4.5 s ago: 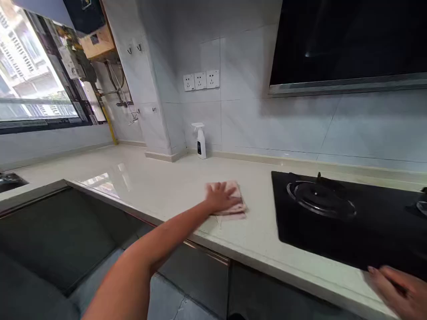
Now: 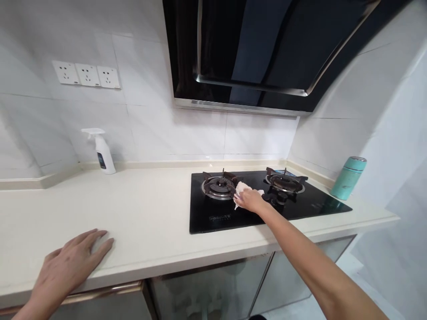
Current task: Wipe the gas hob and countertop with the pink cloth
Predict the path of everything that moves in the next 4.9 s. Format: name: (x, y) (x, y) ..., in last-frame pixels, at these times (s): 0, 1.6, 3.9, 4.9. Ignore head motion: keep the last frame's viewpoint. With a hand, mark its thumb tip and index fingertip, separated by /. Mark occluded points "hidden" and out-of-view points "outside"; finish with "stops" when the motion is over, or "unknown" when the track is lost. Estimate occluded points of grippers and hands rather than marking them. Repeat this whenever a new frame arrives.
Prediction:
pink cloth: (244, 191) hidden (256, 219) (221, 224)
left hand: (107, 239)/(105, 234) (87, 271)/(111, 251) (161, 225)/(161, 215) (179, 221)/(176, 211)

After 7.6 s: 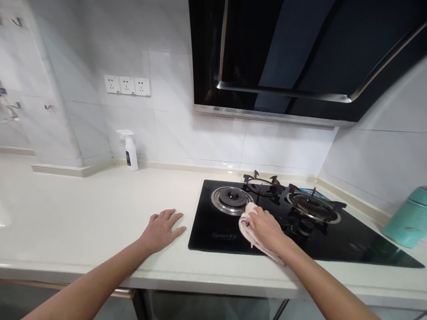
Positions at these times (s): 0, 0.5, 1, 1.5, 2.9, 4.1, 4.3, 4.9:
pink cloth: (254, 229) (255, 217) (257, 207) (242, 229) (207, 191) (251, 195) (259, 201) (250, 197)

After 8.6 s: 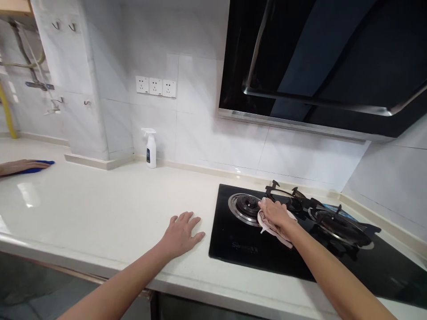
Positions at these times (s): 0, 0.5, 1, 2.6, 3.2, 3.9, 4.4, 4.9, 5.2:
pink cloth: hidden (266, 202) (238, 193) (267, 199) (273, 211) (280, 227) (271, 234) (250, 220) (244, 218)

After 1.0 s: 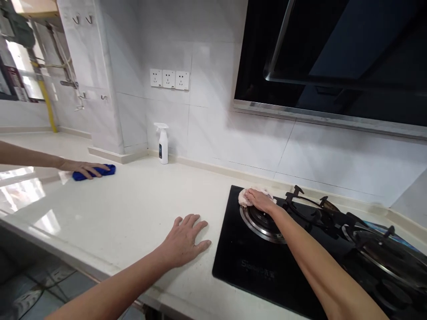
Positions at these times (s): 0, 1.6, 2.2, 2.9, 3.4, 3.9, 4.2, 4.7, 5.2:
pink cloth: (252, 197) (287, 208) (294, 223) (303, 244) (290, 254) (264, 231) (258, 228) (247, 223) (242, 208)
right hand: (246, 194)/(245, 199) (286, 212)/(284, 214) unknown

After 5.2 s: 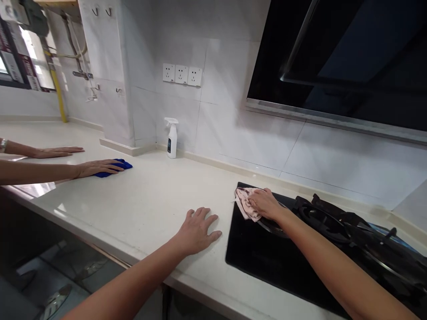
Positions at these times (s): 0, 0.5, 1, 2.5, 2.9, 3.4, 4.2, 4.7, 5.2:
pink cloth: (249, 203) (267, 197) (283, 203) (279, 198) (280, 200) (244, 188) (268, 229) (288, 234) (285, 234)
right hand: (247, 204)/(249, 197) (261, 184)/(267, 190) (279, 199)/(282, 198) (287, 210)/(290, 205) (285, 209)/(287, 205) (247, 194)/(253, 191) (286, 236)/(280, 230) (305, 229)/(295, 225) (286, 219)/(289, 217)

